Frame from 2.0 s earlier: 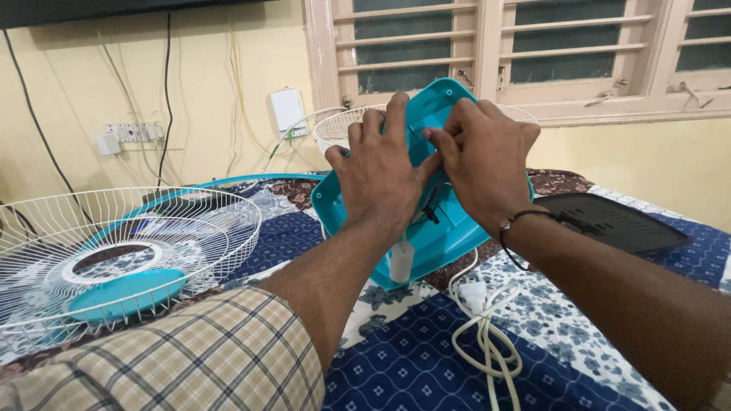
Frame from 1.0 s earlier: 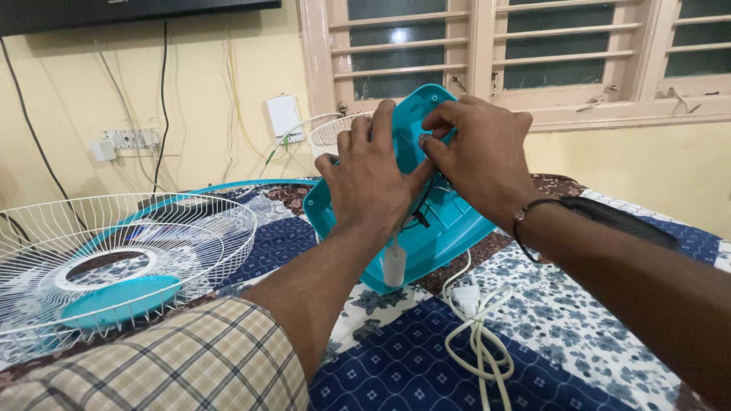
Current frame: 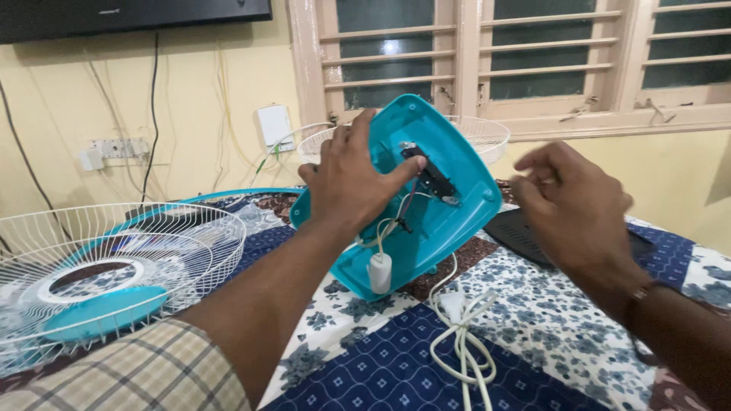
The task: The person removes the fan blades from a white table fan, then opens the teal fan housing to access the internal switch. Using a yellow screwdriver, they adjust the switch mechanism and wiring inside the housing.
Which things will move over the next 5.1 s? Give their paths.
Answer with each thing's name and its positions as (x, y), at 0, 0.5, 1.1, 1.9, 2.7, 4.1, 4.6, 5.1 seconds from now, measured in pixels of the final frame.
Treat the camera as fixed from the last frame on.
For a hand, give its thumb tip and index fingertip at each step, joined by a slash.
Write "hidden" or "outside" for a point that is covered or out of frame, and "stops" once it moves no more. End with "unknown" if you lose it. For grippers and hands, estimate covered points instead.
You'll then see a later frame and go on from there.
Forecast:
black base cover plate: (520, 234) (520, 234) (520, 234) (520, 234) (554, 205) (553, 262) (545, 252) (545, 241)
yellow screwdriver: hidden hidden hidden hidden (572, 245) (572, 245) (580, 244) (616, 233)
left hand: (423, 169)/(371, 114) (399, 180)/(359, 139) (340, 297)/(332, 294) (345, 294)/(354, 276) (475, 276)/(478, 262) (529, 288)/(515, 262) (526, 283)/(505, 270) (527, 272)/(522, 271)
right hand: (516, 182)/(522, 174) (519, 260)/(523, 263) (585, 234)/(585, 226) (571, 241)/(581, 235) (613, 208)/(605, 205) (581, 246)/(573, 242) (596, 254)/(589, 244) (636, 244)/(625, 236)

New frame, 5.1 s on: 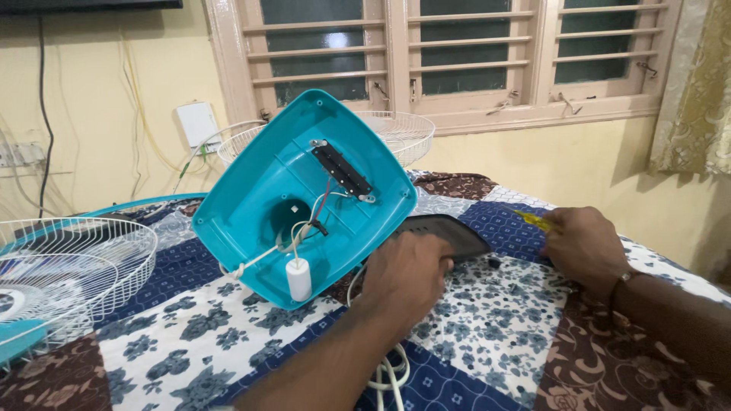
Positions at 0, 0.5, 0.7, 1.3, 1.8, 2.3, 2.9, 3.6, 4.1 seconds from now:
black base cover plate: (448, 235) (453, 225) (446, 228) (340, 268) stops
yellow screwdriver: (533, 220) (519, 216) (509, 219) (503, 213) (431, 172) (393, 191) (389, 176) (353, 160) (355, 162)
left hand: (449, 264)/(445, 264) (448, 248)/(456, 244) (446, 263)/(453, 250) (430, 259)/(427, 222) (289, 132)/(296, 112) (330, 161)/(293, 119) (322, 181)/(290, 118) (314, 164)/(295, 115) (305, 168)/(295, 114)
right hand: (549, 230)/(541, 223) (523, 234)/(526, 225) (517, 235)/(521, 224) (500, 226)/(506, 236) (429, 192)/(436, 188) (391, 212)/(399, 194) (393, 180)/(388, 196) (341, 162)/(336, 145) (342, 168)/(342, 157)

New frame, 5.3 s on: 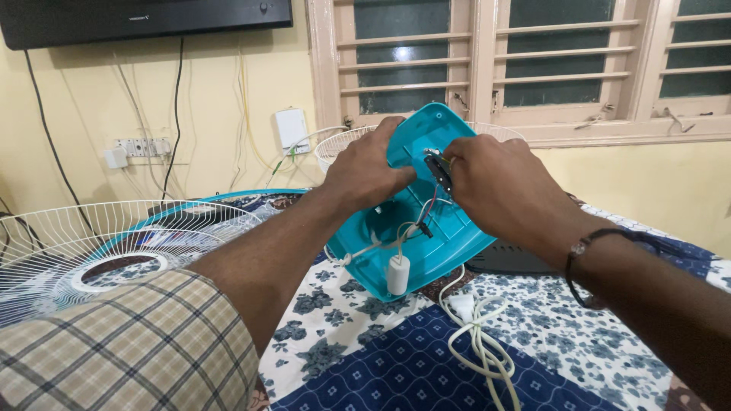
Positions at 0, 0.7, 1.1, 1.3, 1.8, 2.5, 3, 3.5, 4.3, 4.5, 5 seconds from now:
yellow screwdriver: (448, 159) (462, 168) (496, 140) (493, 151) (468, 160) (465, 157) (453, 154) (458, 176) (481, 147) (476, 150) (477, 155)
left hand: (411, 177)/(403, 122) (411, 171)/(400, 121) (406, 179)/(390, 128) (410, 176)/(382, 124) (427, 171)/(407, 118) (426, 171)/(406, 117) (428, 170)/(406, 115) (422, 168)/(405, 113) (431, 172)/(403, 123) (428, 178)/(401, 128) (430, 180)/(402, 129)
right hand: (459, 162)/(453, 169) (470, 167)/(471, 169) (487, 150)/(486, 146) (482, 166)/(475, 136) (464, 170)/(459, 155) (471, 166)/(463, 165) (461, 152)/(453, 155) (475, 168)/(444, 178) (470, 162)/(472, 141) (480, 167)/(477, 149) (482, 169)/(476, 158)

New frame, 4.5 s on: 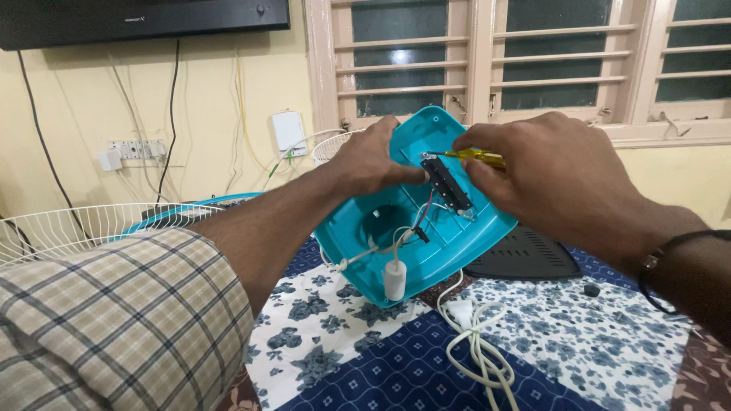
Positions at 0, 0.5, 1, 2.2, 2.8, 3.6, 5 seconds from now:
teal fan housing: (413, 207) (414, 208) (414, 207) (414, 207) (414, 206) (412, 205) (440, 212)
yellow screwdriver: (471, 155) (472, 160) (468, 150) (476, 160) (471, 163) (449, 168) (483, 151)
left hand: (423, 183)/(395, 132) (425, 184)/(396, 133) (424, 186)/(399, 138) (433, 174)/(399, 133) (430, 172)/(398, 133) (424, 180)/(395, 131) (450, 212)/(416, 134)
right hand: (475, 173)/(472, 154) (477, 174)/(471, 163) (468, 156)/(464, 150) (480, 173)/(474, 156) (470, 172)/(468, 164) (455, 168)/(444, 180) (479, 165)/(469, 143)

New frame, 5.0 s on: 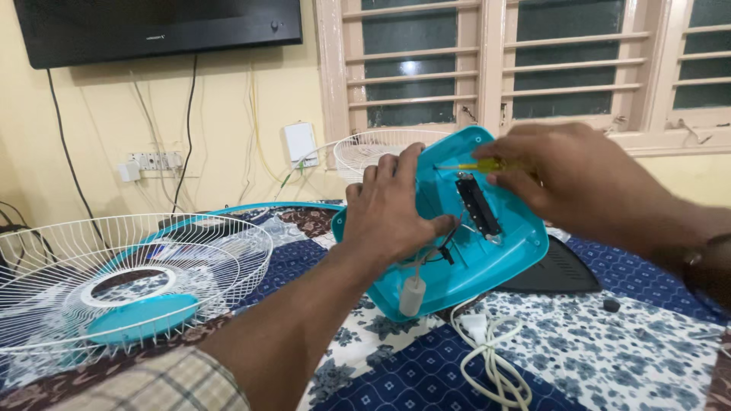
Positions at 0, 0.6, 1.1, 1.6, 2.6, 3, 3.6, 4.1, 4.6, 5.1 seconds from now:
teal fan housing: (443, 226) (442, 229) (401, 219) (397, 218) (390, 217) stops
yellow screwdriver: (485, 166) (484, 194) (474, 186) (466, 182) (451, 171) (438, 173) (435, 174) (434, 176) (429, 173) (419, 168)
left hand: (453, 225)/(417, 148) (482, 211)/(416, 148) (420, 187)/(355, 148) (412, 188)/(348, 155) (411, 183)/(384, 141) (412, 184)/(377, 142) (414, 186)/(375, 135) (412, 186)/(378, 139) (413, 186)/(378, 143) (410, 188)/(371, 134)
right hand: (482, 180)/(472, 158) (487, 202)/(489, 186) (469, 193)/(470, 175) (468, 191)/(472, 174) (449, 180)/(442, 161) (431, 180)/(429, 169) (432, 178)/(424, 165) (434, 183)/(427, 173) (419, 174)/(415, 171) (415, 166)/(412, 173)

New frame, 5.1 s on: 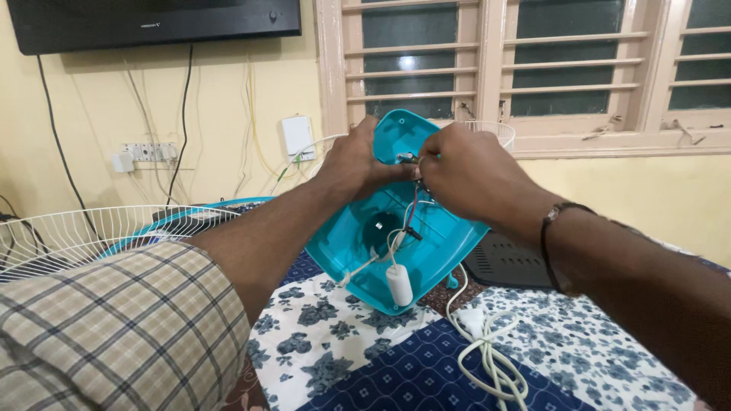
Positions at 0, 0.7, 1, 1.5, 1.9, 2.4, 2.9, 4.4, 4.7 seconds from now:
yellow screwdriver: (425, 159) (448, 175) (477, 152) (459, 164) (449, 165) (436, 165) (437, 165) (461, 144) (462, 157)
left hand: (415, 180)/(377, 126) (415, 176)/(378, 138) (417, 180)/(384, 130) (418, 184)/(385, 131) (420, 183)/(382, 127) (419, 182)/(387, 132) (420, 183)/(385, 130) (416, 186)/(395, 133) (414, 191)/(397, 131)
right hand: (421, 157)/(418, 164) (457, 164)/(433, 177) (491, 159)/(490, 168) (457, 171)/(447, 152) (449, 175)/(440, 157) (444, 172)/(430, 156) (441, 171)/(431, 159) (474, 155)/(474, 162) (457, 172)/(461, 149)

